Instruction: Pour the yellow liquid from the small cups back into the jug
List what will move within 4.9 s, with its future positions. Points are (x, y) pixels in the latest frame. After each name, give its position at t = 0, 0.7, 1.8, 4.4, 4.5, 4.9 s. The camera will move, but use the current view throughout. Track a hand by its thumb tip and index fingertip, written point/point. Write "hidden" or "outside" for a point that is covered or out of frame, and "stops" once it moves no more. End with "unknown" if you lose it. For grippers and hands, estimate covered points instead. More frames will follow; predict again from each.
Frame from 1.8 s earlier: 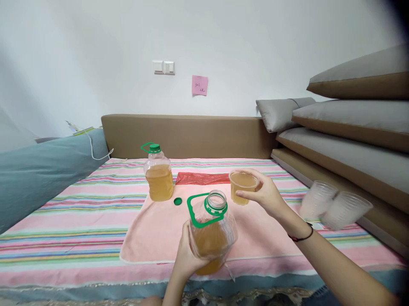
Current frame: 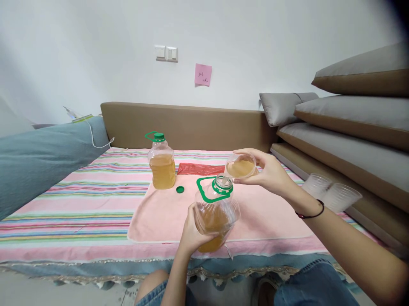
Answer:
large clear jug with green handle: (215, 217) (216, 216) (216, 216) hidden hidden (185, 192)
right hand: (232, 181)/(233, 155) (231, 180)/(230, 153) (232, 175)/(224, 153) (296, 199)/(334, 193) (293, 200)/(330, 193) (274, 204)/(302, 190)

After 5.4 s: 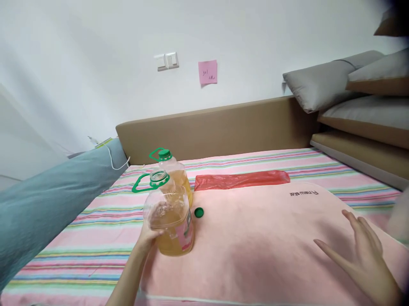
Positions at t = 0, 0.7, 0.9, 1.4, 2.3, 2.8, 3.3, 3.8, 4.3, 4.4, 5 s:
green jug cap: (199, 212) (199, 212) (201, 208) (208, 195) (151, 169) stops
left hand: (163, 229)/(162, 203) (196, 245)/(198, 236) (216, 218)/(215, 211) (209, 199)/(207, 193) (156, 170)/(149, 162) (250, 225)/(230, 205) (254, 213)/(268, 250) (251, 217)/(266, 256) (251, 218)/(266, 258) (251, 218)/(266, 258) (297, 252)/(288, 248)
right hand: (317, 241)/(343, 210) (320, 247)/(323, 229) (329, 251)/(329, 233) (340, 257)/(333, 237) (344, 260)/(332, 236) (370, 272)/(367, 279) (315, 211)/(311, 251) (308, 217)/(307, 259) (308, 219)/(310, 261) (307, 218)/(309, 260) (324, 255)/(313, 236)

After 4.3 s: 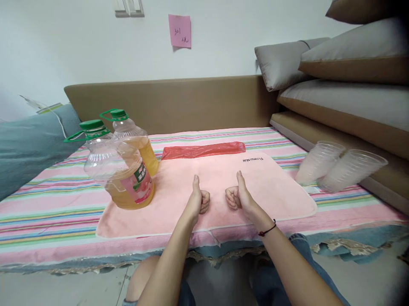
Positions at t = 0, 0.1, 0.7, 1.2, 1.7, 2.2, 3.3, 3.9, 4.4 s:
green jug cap: (92, 125) (92, 125) (92, 125) (92, 125) (92, 125) (92, 125) (92, 125) (96, 132) (104, 133)
small clear plastic cup: hidden hidden hidden hidden (318, 153) (326, 135) (242, 195) stops
left hand: (195, 174)/(203, 202) (195, 174)/(203, 202) (225, 195)/(222, 195) (289, 164)/(283, 162) (330, 156)/(316, 130) (346, 131)/(320, 103) (166, 171)/(131, 161) (140, 186)/(90, 185) (141, 187)/(95, 185)
right hand: (237, 171)/(233, 201) (237, 171)/(233, 200) (248, 199)/(244, 187) (309, 179)/(325, 168) (309, 177)/(326, 159) (307, 175)/(328, 157) (265, 184)/(272, 167) (86, 135)/(89, 127) (92, 138)/(83, 134)

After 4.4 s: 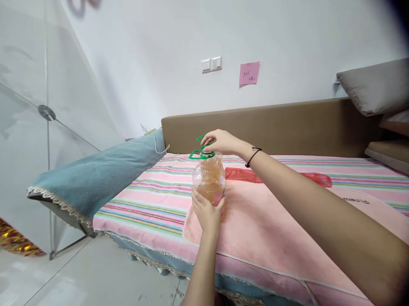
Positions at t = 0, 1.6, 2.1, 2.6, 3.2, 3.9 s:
large clear jug with green handle: (209, 184) (214, 190) (220, 195) (219, 194) (234, 192) (377, 279)
green jug cap: (207, 148) hidden hidden hidden hidden (261, 202)
right hand: (207, 151)/(201, 148) (223, 197)/(227, 187) (234, 176)/(221, 185) unknown

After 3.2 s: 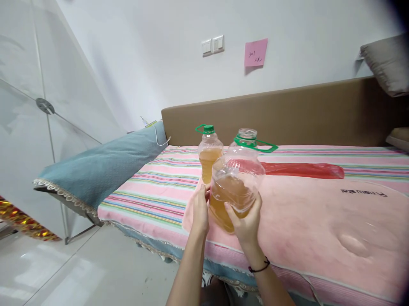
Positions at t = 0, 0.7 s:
large clear jug with green handle: (235, 184) outside
left hand: (206, 184)/(220, 183) outside/(392, 247)
right hand: (227, 201)/(252, 187) outside

